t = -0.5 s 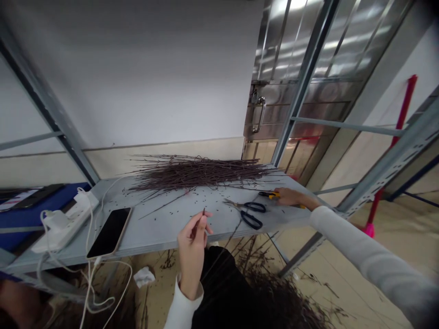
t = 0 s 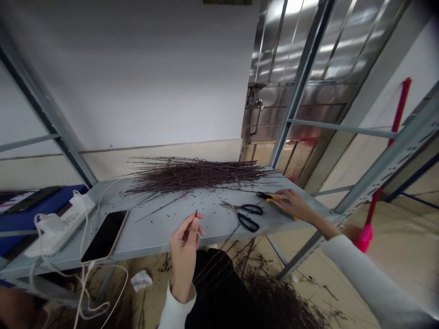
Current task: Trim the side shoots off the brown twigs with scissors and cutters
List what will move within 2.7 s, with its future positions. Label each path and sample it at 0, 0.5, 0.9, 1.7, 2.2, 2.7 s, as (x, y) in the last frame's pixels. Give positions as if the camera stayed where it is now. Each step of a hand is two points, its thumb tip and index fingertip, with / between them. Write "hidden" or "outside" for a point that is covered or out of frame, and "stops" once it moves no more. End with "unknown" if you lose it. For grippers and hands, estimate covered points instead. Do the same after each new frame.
thin brown twigs: (195, 217) (195, 218) (197, 216) (222, 240) (224, 265) (221, 264)
bunch of long branched twigs: (216, 265) (216, 265) (216, 265) (255, 273) (276, 288) (309, 320)
left hand: (200, 217)/(203, 216) (199, 221)/(202, 219) (202, 218)/(205, 215) (234, 245)/(227, 232) (239, 281)/(242, 289) (222, 282)/(231, 285)
right hand: (273, 196)/(276, 196) (260, 263)/(251, 268) (243, 278)/(234, 274) (243, 257)/(238, 263) (260, 272)/(251, 278) (284, 291)/(271, 304)

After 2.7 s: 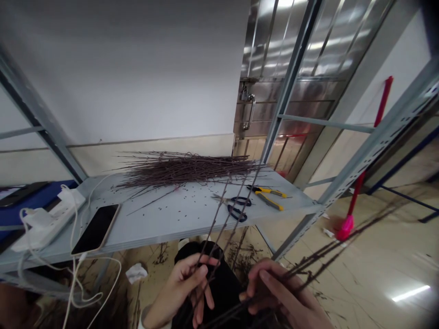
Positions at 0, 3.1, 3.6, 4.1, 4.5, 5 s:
dark blue-handled scissors: (233, 205) (243, 202) (243, 203) (244, 198) (242, 186) (247, 183)
thin brown twigs: (208, 250) hidden hidden hidden (206, 188) (205, 187)
bunch of long branched twigs: (274, 288) (237, 238) stops
right hand: (261, 269)/(250, 282) (242, 213)/(234, 206) (233, 216)/(240, 205) (229, 208)/(245, 200) (228, 193)/(243, 188) (233, 191)/(245, 185)

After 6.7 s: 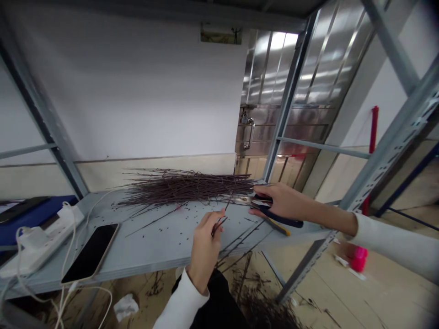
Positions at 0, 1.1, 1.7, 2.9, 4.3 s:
yellow-handled cutters: (274, 220) (274, 220) hidden hidden (249, 221)
dark blue-handled scissors: (262, 206) hidden (257, 218) (239, 225) (239, 225)
thin brown twigs: (219, 222) (222, 225) (209, 222) (216, 225) (220, 229)
left hand: (219, 225)/(230, 216) (221, 228)/(231, 226) (207, 227)/(213, 215) (209, 235)/(218, 220) (209, 240)/(226, 224)
right hand: (250, 210)/(263, 204) (244, 221)/(253, 208) (252, 226)/(255, 217) unknown

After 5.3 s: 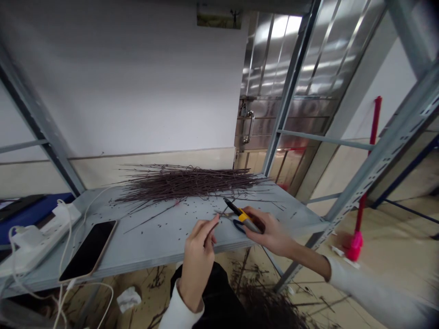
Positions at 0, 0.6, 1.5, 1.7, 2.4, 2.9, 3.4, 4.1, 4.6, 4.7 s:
yellow-handled cutters: (244, 218) (248, 230) (254, 217) (255, 221) (259, 232) (249, 211) (249, 215) (252, 220) (248, 212) (248, 212)
thin brown twigs: (215, 222) (216, 221) (219, 227) (220, 229) (225, 220) (226, 224) (227, 223) (223, 222) (226, 229) (226, 231)
left hand: (209, 230)/(221, 216) (211, 231)/(222, 217) (216, 232)/(228, 227) (218, 232)/(231, 228) (210, 234)/(228, 220) (215, 241)/(229, 217) (221, 236)/(228, 213) (218, 227)/(227, 217) (224, 232)/(233, 224) (224, 233)/(233, 226)
right hand: (241, 228)/(242, 222) (242, 230)/(241, 236) (256, 227)/(249, 217) (256, 232)/(256, 230) (260, 235)/(257, 243) (255, 222)/(254, 208) (246, 225)/(252, 227) (252, 233)/(246, 230) (247, 223)/(243, 211) (248, 223)/(243, 209)

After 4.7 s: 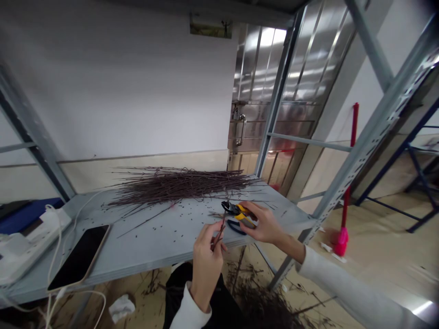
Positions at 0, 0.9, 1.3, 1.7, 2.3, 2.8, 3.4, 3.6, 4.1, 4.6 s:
yellow-handled cutters: (241, 212) (246, 231) (241, 211) (239, 212) (242, 234) (247, 214) (243, 207) (241, 209) (251, 227) (255, 223)
thin brown twigs: (220, 230) (213, 223) (215, 225) (220, 228) (217, 228) (220, 225) (221, 231) (221, 231) (220, 224) (221, 231)
left hand: (218, 233)/(226, 226) (207, 229)/(218, 223) (209, 233)/(217, 221) (216, 235)/(221, 220) (216, 229)/(223, 232) (221, 226)/(229, 234) (219, 234)/(227, 231) (219, 232)/(226, 228) (218, 228)/(226, 224) (219, 233)/(230, 227)
right hand: (241, 222)/(236, 209) (243, 237)/(243, 238) (245, 224)/(243, 210) (243, 224)/(244, 212) (236, 245)/(234, 241) (251, 233)/(243, 223) (245, 210)/(243, 201) (241, 216)/(240, 204) (249, 237)/(243, 231) (251, 236)/(245, 228)

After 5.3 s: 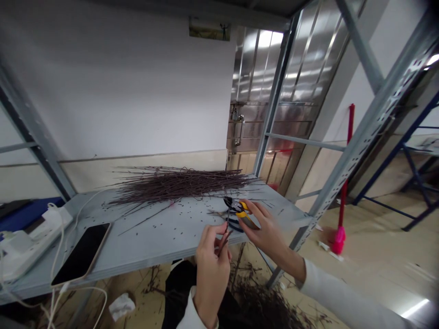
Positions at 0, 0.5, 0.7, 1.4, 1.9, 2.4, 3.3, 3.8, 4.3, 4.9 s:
yellow-handled cutters: (241, 209) hidden (254, 291) (270, 211) (255, 211) (250, 204) stops
dark blue-handled scissors: (230, 220) (230, 220) (230, 220) (230, 220) (230, 220) (230, 220) (228, 218) (230, 201) hidden hidden
thin brown twigs: (225, 233) (213, 221) (206, 220) (211, 229) (204, 223) (204, 220) (201, 226) stops
left hand: (225, 236)/(231, 231) (213, 222)/(219, 220) (207, 220)/(210, 219) (207, 234)/(216, 226) (202, 232)/(205, 223) (202, 229)/(204, 221) (194, 234)/(204, 221) (188, 243)/(203, 226) stops
right hand: (241, 217)/(240, 201) (240, 242)/(234, 245) (259, 302)/(247, 303) (257, 215)/(255, 209) (253, 216)/(252, 212) (248, 210)/(252, 205) (234, 225)/(233, 217) (236, 211)/(241, 198) (246, 228)/(248, 203) (246, 228)/(248, 203)

